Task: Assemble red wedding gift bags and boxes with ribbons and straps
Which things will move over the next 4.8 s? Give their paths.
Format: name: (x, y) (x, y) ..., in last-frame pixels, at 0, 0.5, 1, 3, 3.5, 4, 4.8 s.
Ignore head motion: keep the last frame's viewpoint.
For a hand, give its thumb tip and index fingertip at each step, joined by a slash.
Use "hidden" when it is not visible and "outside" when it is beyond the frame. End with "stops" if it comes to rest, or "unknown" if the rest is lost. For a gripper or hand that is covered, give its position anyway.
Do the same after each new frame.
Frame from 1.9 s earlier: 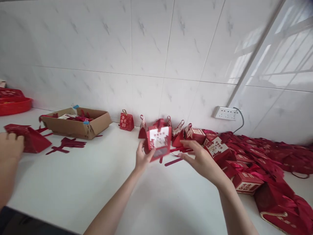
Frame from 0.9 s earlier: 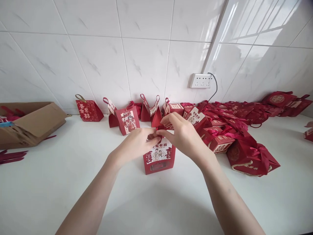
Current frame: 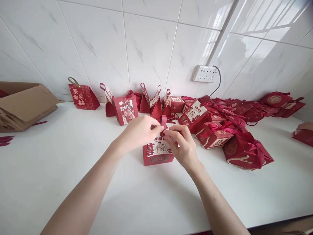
red gift box with bride-and-groom label and window: (158, 149) (157, 151) (158, 150) hidden hidden (175, 154) (174, 155)

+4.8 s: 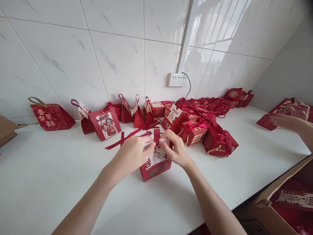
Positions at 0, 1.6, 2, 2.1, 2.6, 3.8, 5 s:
red gift box with bride-and-groom label and window: (156, 161) (155, 156) (154, 156) (154, 155) (157, 158) (155, 163) (209, 182)
right hand: (161, 140)/(161, 145) (155, 138)/(156, 140) (154, 140)/(155, 140) (154, 140)/(155, 140) (159, 141)/(159, 143) (160, 141)/(161, 146) (207, 174)/(207, 161)

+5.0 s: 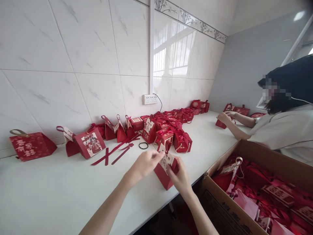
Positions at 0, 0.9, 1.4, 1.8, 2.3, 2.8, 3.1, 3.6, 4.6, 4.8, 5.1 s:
red gift box with bride-and-groom label and window: (166, 168) (204, 197) (199, 204) (196, 203) (188, 199) (188, 198) (188, 196) (190, 200) (199, 204) (200, 204) (185, 193)
left hand: (164, 152)/(162, 159) (182, 150)/(182, 149) (189, 162)/(187, 164) (188, 162)/(183, 171) (185, 162)/(183, 172) (185, 162)/(182, 172) (185, 164)/(182, 173) (187, 164)/(185, 174) unknown
right hand: (167, 165)/(168, 156) (194, 169)/(179, 171) (188, 171)/(176, 198) unknown

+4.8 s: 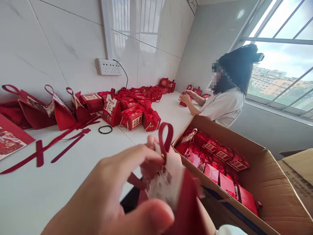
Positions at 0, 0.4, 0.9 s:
red gift box with bride-and-groom label and window: (174, 195) (155, 182) (159, 186)
left hand: (173, 201)/(165, 168) (153, 140)/(152, 143) (154, 143)/(157, 148)
right hand: (158, 138)/(155, 149) (166, 137)/(177, 150) (166, 140)/(169, 150)

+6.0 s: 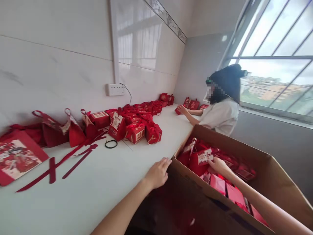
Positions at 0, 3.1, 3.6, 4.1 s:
left hand: (166, 174)/(172, 162) (167, 176)/(171, 173) (116, 163)/(119, 156) unknown

